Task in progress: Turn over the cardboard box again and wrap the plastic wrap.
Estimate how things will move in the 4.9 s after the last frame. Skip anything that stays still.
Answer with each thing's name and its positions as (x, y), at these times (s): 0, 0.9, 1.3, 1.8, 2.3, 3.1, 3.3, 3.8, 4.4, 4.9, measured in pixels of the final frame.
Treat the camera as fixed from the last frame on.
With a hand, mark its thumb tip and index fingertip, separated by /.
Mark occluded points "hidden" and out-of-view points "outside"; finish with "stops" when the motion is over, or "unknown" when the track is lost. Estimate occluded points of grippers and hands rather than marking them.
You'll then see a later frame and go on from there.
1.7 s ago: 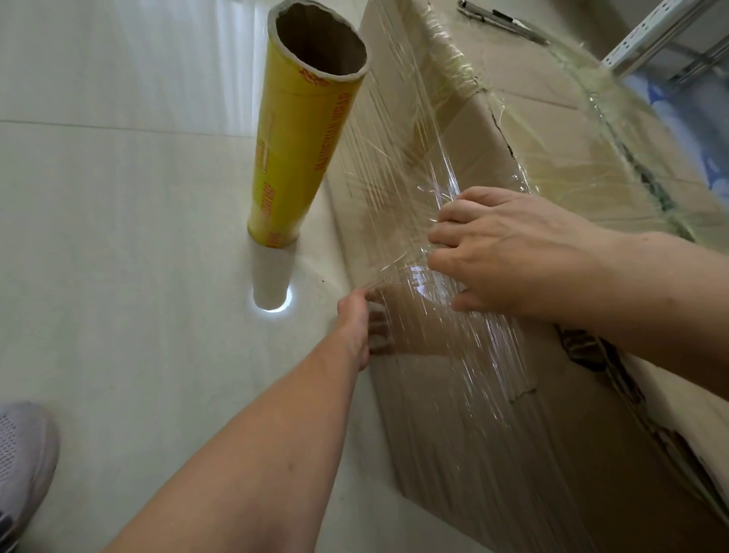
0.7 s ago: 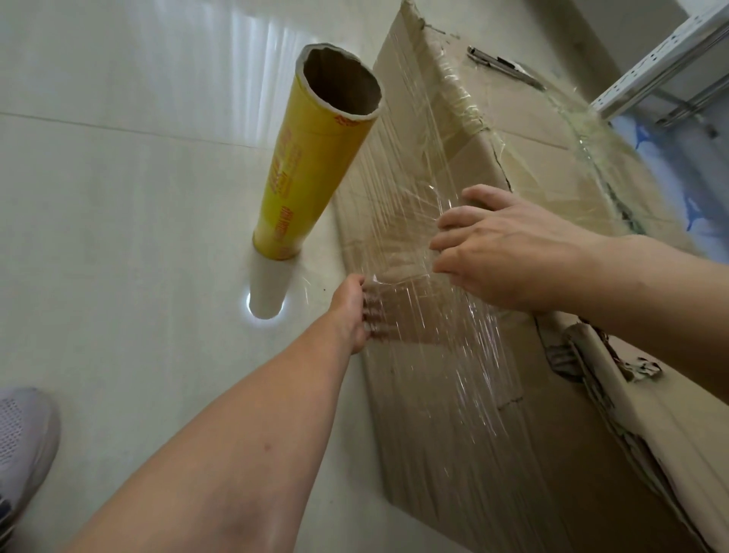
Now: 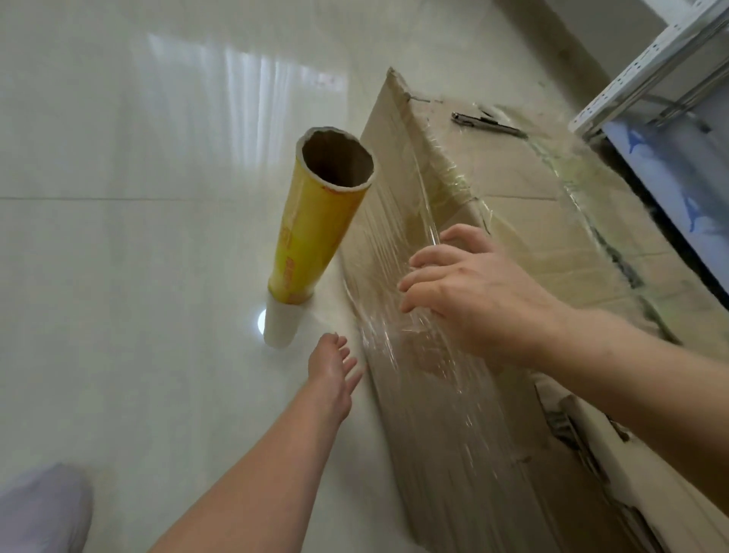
yellow roll of plastic wrap: (316, 222) (316, 222) (332, 230) (323, 263) (302, 190) (317, 181) (337, 156) (330, 145) (356, 128) (368, 120)
left hand: (340, 338)/(351, 339) outside/(282, 35) (335, 91)/(342, 94) (338, 122)/(347, 124) (291, 69)/(296, 53) (299, 67)/(295, 54) (319, 43)/(313, 32) (318, 44)/(308, 29) (343, 30)/(338, 28) (362, 32)/(355, 26)
right hand: (431, 319)/(407, 320) (413, 150)/(409, 173) (383, 152)/(382, 168) (357, 163)/(353, 179) (341, 97)/(330, 106) (351, 86)/(343, 94) (341, 40)/(332, 50) (356, 66)/(353, 74) (379, 36)/(369, 42) (400, 48)/(394, 53)

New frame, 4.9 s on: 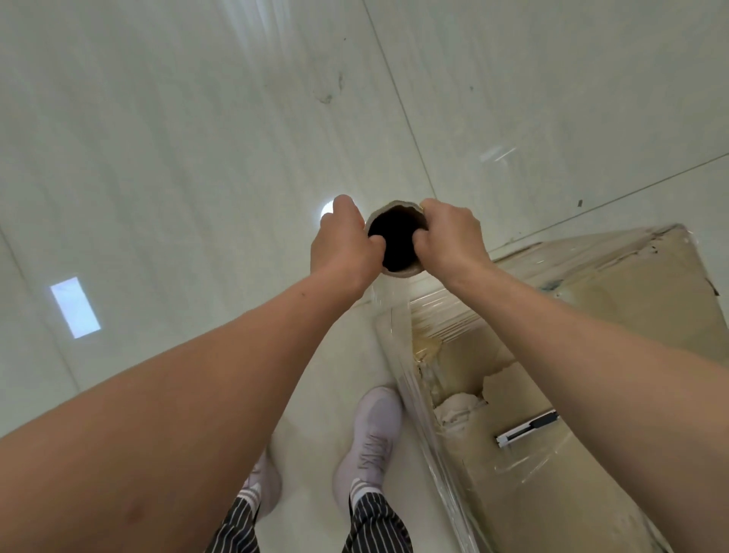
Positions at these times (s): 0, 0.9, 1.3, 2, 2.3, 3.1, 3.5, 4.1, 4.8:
yellow roll of plastic wrap: (398, 239) (465, 217) (489, 207) (517, 203) (512, 205) (542, 191) (582, 173) (599, 200) (569, 189)
left hand: (369, 236)/(359, 223) (450, 207)/(442, 193) (477, 197)/(472, 184) (520, 158)/(532, 140) (520, 150)/(527, 136) (574, 125)/(585, 112) (605, 113)/(628, 96) (644, 135)/(646, 125) (683, 108)/(688, 84)
right hand: (428, 225)/(420, 226) (501, 207)/(505, 191) (521, 210)/(534, 204) (570, 164)/(569, 146) (536, 199)/(565, 188) (576, 178)/(598, 174) (644, 154)/(654, 137) (656, 182)/(666, 171) (723, 164)/outside

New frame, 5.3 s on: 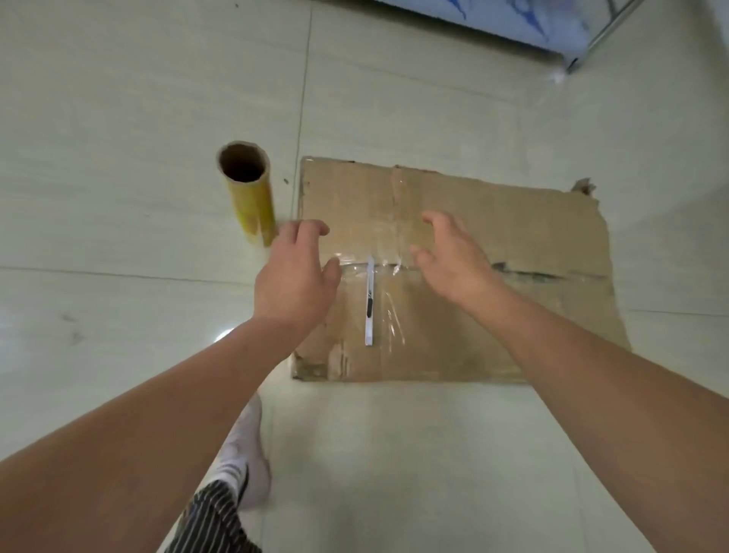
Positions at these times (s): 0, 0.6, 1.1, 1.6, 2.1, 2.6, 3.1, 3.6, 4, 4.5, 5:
left hand: (332, 251)/(323, 220) (341, 450)/(378, 437) (410, 397)/(435, 393) (350, 389)/(379, 388) (297, 378)/(328, 382) (280, 378)/(316, 382) (280, 364)/(314, 372) (247, 339)/(281, 342) (284, 330)/(285, 329) (297, 318)/(293, 330) (286, 284)/(292, 285)
right hand: (414, 240)/(423, 205) (490, 420)/(509, 416) (496, 381)/(514, 374) (433, 378)/(456, 371) (379, 376)/(416, 369) (424, 384)/(458, 380) (390, 378)/(430, 376) (321, 389)/(359, 379) (314, 383)/(311, 379) (308, 377)/(304, 372) (255, 381)/(253, 368)

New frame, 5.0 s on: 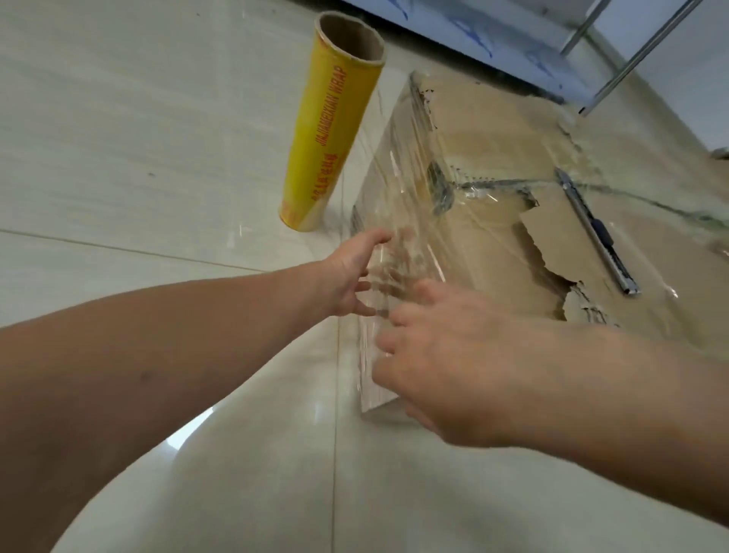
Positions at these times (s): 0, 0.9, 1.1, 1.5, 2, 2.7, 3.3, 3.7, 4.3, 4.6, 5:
yellow roll of plastic wrap: (327, 131) (327, 131) (327, 131) (327, 131) (327, 131) (343, 149) (369, 105) (380, 93) (387, 111) (413, 102) (414, 119)
left hand: (398, 237)/(391, 251) (380, 236)/(389, 250) (324, 260)/(324, 281) outside outside (383, 35)/(393, 50) outside outside (384, 11)/(387, 4) (411, 25)/(411, 15) (419, 34)/(423, 27)
right hand: (389, 386)/(370, 365) (403, 296)/(405, 286) (405, 274)/(386, 266) (626, 60)/(528, 94) outside/(441, 26) (377, 56)/(376, 79) (392, 43)/(386, 53) (403, 11)/(389, 24) (419, 64)/(412, 75) (450, 43)/(446, 56) (444, 67)/(451, 89)

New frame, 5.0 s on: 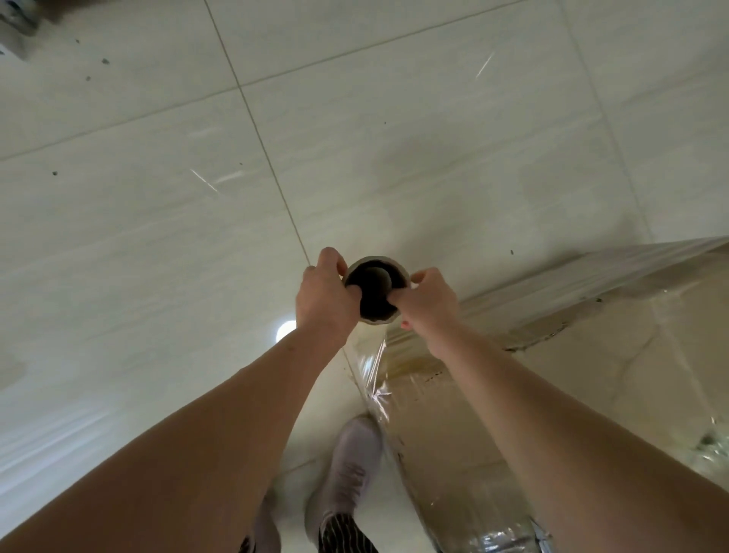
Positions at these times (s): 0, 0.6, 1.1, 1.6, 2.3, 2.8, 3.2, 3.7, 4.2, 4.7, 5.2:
yellow roll of plastic wrap: (376, 290) (451, 258) (456, 269) (516, 252) (534, 260) (562, 237) (578, 232) (611, 231) (650, 202) (652, 204) (700, 183)
left hand: (345, 286)/(345, 270) (441, 228)/(445, 211) (450, 224)/(460, 210) (515, 223)/(529, 205) (542, 229)/(557, 218) (574, 203)/(587, 195) (596, 202)/(615, 194) (622, 200)/(633, 193) (655, 181)/(674, 169) (658, 181)/(667, 170) (696, 165)/(705, 157)
right hand: (391, 295)/(407, 280) (470, 231)/(468, 219) (470, 280)/(469, 286) (535, 229)/(543, 222) (560, 262)/(577, 259) (594, 242)/(610, 245) (605, 245)/(610, 248) (626, 246)/(640, 251) (685, 204)/(690, 200) (649, 226)/(659, 232) (726, 192)/outside

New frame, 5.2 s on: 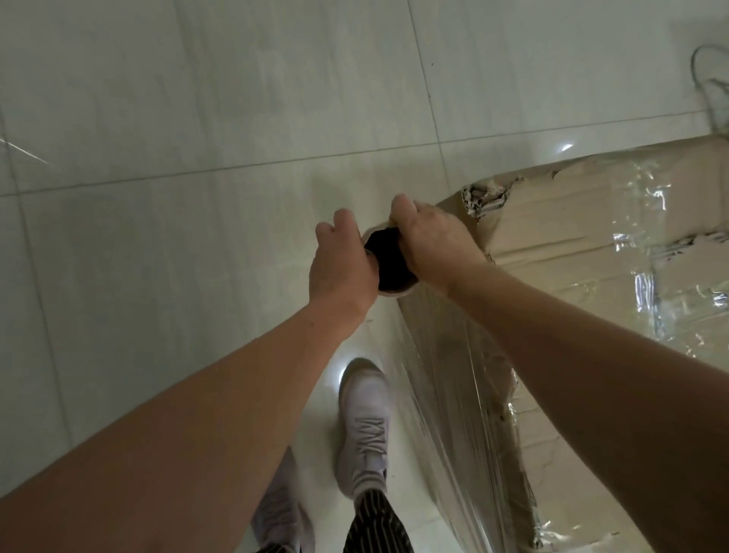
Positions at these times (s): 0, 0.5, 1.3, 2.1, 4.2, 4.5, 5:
yellow roll of plastic wrap: (388, 260) (391, 252) (407, 242) (389, 238) stops
left hand: (362, 249)/(352, 229) (371, 241)/(357, 223) (410, 231)/(389, 223) (527, 458)/(522, 417) (429, 538)/(465, 542) (439, 538)/(441, 513) (468, 514)/(465, 499)
right hand: (403, 225)/(397, 211) (425, 251)/(430, 239) (475, 256)/(459, 207) (573, 535)/(591, 478) outside outside outside/(467, 552)

